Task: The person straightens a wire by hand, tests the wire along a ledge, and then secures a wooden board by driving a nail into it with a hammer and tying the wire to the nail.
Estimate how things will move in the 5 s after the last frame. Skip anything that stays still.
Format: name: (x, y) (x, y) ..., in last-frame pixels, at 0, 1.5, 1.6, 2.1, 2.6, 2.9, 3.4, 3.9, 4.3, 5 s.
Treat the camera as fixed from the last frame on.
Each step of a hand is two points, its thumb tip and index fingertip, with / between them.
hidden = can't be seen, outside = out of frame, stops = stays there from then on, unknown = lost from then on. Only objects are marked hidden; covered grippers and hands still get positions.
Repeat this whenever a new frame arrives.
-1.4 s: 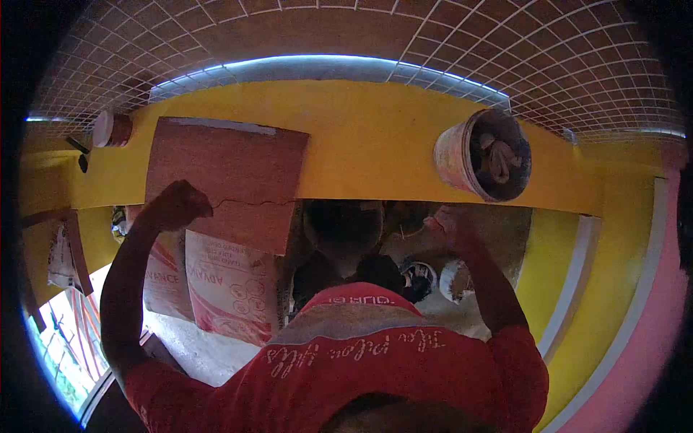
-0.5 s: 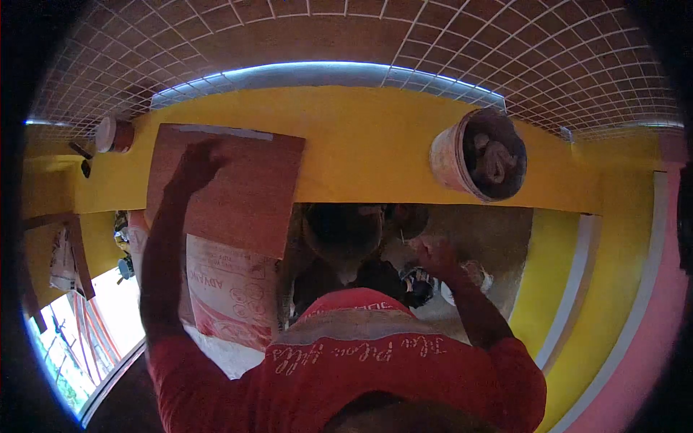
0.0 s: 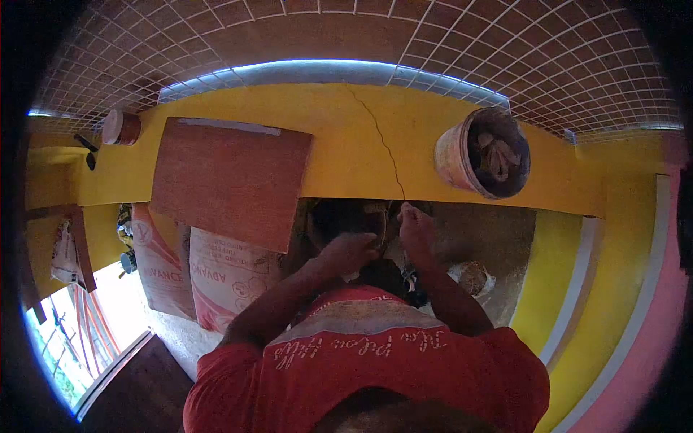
thin metal wire: (382, 139) (228, 117) (216, 111) (226, 103) (223, 110) (223, 110) (226, 109) (226, 98) (237, 102) (253, 106)
left hand: (375, 254)/(373, 238) (207, 185)/(204, 187) (196, 182)/(192, 181) (208, 174)/(204, 171) (205, 164)/(202, 168) (192, 162)/(190, 166) (198, 159)/(197, 158) (209, 153)/(205, 152) (214, 156)/(215, 159) (231, 164)/(231, 161)
right hand: (405, 206)/(403, 221) (252, 151)/(258, 158) (256, 129)/(265, 130) (264, 86)/(268, 70) (273, 72)/(274, 68) (275, 71)/(276, 65) (282, 74)/(286, 64) (287, 81)/(293, 66) (287, 79)/(294, 63) (285, 78)/(300, 61)

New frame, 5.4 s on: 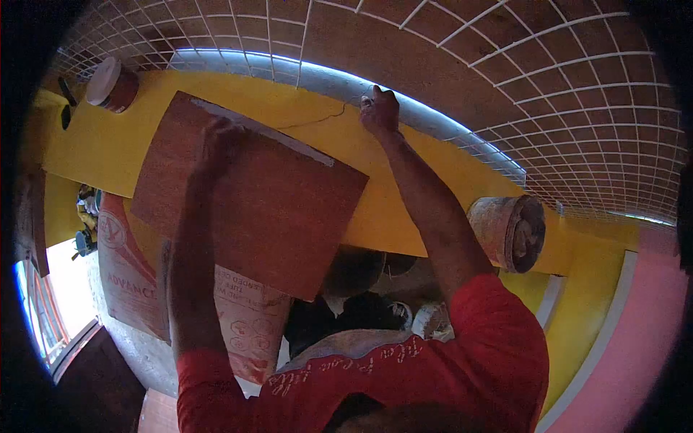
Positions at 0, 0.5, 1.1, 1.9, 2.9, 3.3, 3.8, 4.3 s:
thin metal wire: (311, 122) (303, 113) (294, 92) (278, 89) (319, 127) (328, 123) (328, 117) (357, 121)
left hand: (236, 134)/(237, 131) (237, 125)/(235, 120) (245, 117)/(241, 113) (229, 90)/(224, 90) (295, 83)/(296, 81) (284, 98)/(285, 100) (294, 87)/(298, 85) (325, 96)/(328, 93)
right hand: (361, 98)/(376, 86) (351, 95)/(367, 95) (340, 86)/(354, 80) (347, 101)/(349, 96) (334, 96)/(326, 84) (312, 73)/(315, 70) (314, 93)/(321, 89) (255, 104)/(266, 102)

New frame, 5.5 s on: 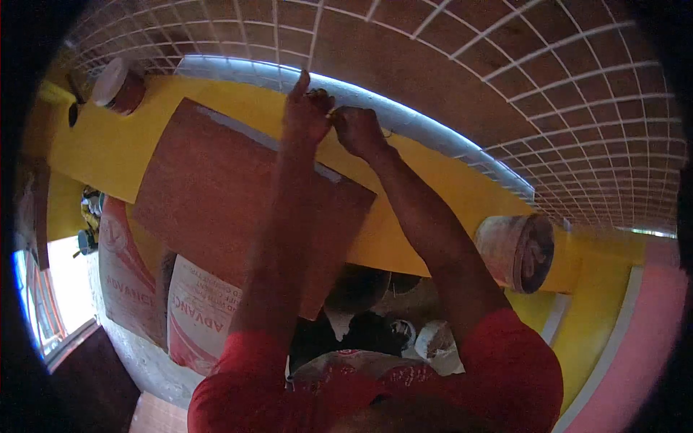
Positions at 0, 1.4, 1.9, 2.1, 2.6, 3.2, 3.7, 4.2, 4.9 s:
left hand: (310, 76)/(320, 87) (343, 421)/(334, 418) outside outside outside (161, 413)/(164, 412) (75, 370)/(78, 374) (58, 326)/(60, 328) unknown
right hand: (334, 116)/(335, 119) (370, 364)/(360, 356) (362, 340)/(363, 336) (328, 376)/(327, 373) (188, 430)/(186, 426) unknown

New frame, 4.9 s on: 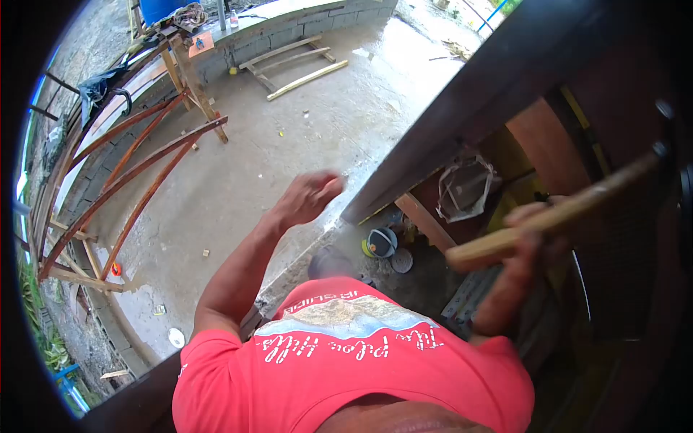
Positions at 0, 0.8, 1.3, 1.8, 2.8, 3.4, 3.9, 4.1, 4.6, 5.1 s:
claw hammer with wooden handle: (574, 208) (304, 41) (271, 35) (385, 16) (527, 82) (571, 143) (588, 204) (587, 222) (565, 239) (581, 241)
left hand: (343, 187)/(339, 187) (235, 147)/(232, 147) (282, 34)/(280, 31) (390, 18)/(387, 18) (529, 83)/(527, 82) (571, 139)/(570, 139) (588, 198)/(589, 200) (588, 218)/(589, 221) (593, 257)/(593, 260) (588, 285)/(589, 287)
right hand: (531, 226)/(552, 192) (321, 106)/(317, 107) (381, 69)/(379, 70) (434, 71)/(433, 75) (493, 113)/(492, 117) (537, 151)/(535, 150) (583, 195)/(582, 197) (584, 219)/(583, 219) (572, 232)/(573, 231) (586, 250)/(584, 247)

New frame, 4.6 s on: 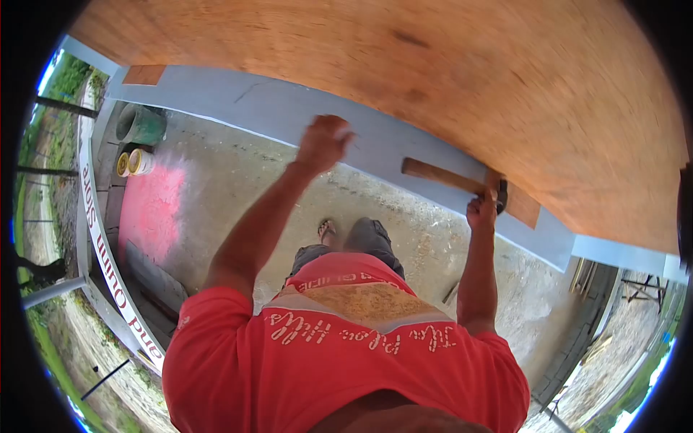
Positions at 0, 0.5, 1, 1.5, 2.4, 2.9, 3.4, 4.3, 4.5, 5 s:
thin metal wire: (247, 92) (247, 92) (259, 80) (250, 96) (334, 131) (302, 124) stops
claw hammer with wooden handle: (460, 182) (450, 177) (447, 178) (447, 178) (447, 178) (447, 178) (447, 178) (457, 180) (459, 181) (329, 194)
metal nail: hidden hidden hidden hidden hidden hidden hidden hidden (409, 238) (381, 166)
left hand: (352, 135)/(346, 125) (261, 87)/(256, 82) (257, 95)/(261, 93) (237, 123)/(242, 120) (266, 186)/(275, 189) (284, 152)/(285, 165) (279, 174)/(284, 178) (432, 191)/(434, 166) (436, 184)/(432, 165) (303, 215)/(304, 189)
right hand: (487, 189)/(484, 194) (414, 154)/(419, 167) (302, 89)/(307, 98) (306, 85)/(305, 89) (340, 133)/(339, 137) (333, 121)/(339, 126) (364, 100)/(370, 103) (406, 253)/(407, 249) (406, 250)/(403, 246) (377, 184)/(375, 186)

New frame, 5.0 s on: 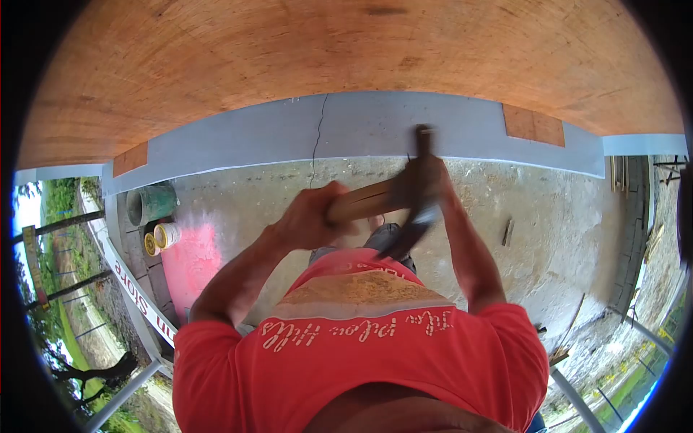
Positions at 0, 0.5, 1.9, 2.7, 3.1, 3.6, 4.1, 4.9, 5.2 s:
claw hammer with wooden handle: (374, 198) (262, 198) (274, 135) (276, 119) (272, 127) (268, 179) (285, 125) (283, 131) (282, 154)
metal nail: (404, 144) (346, 91) stops
left hand: (358, 229)/(347, 203) (257, 221)/(243, 209) (278, 148)/(268, 129) (284, 132)/(270, 116) (281, 138)/(267, 124) (269, 190)/(256, 178) (291, 133)/(274, 122) (287, 141)/(273, 128) (283, 168)/(270, 147)
right hand: (410, 165)/(408, 167) (346, 101)/(346, 106) (344, 96)/(344, 103) (346, 95)/(346, 99) (344, 93)/(345, 98) (344, 95)/(346, 100) (345, 90)/(344, 95) (342, 88)/(344, 95) (357, 84)/(369, 83)

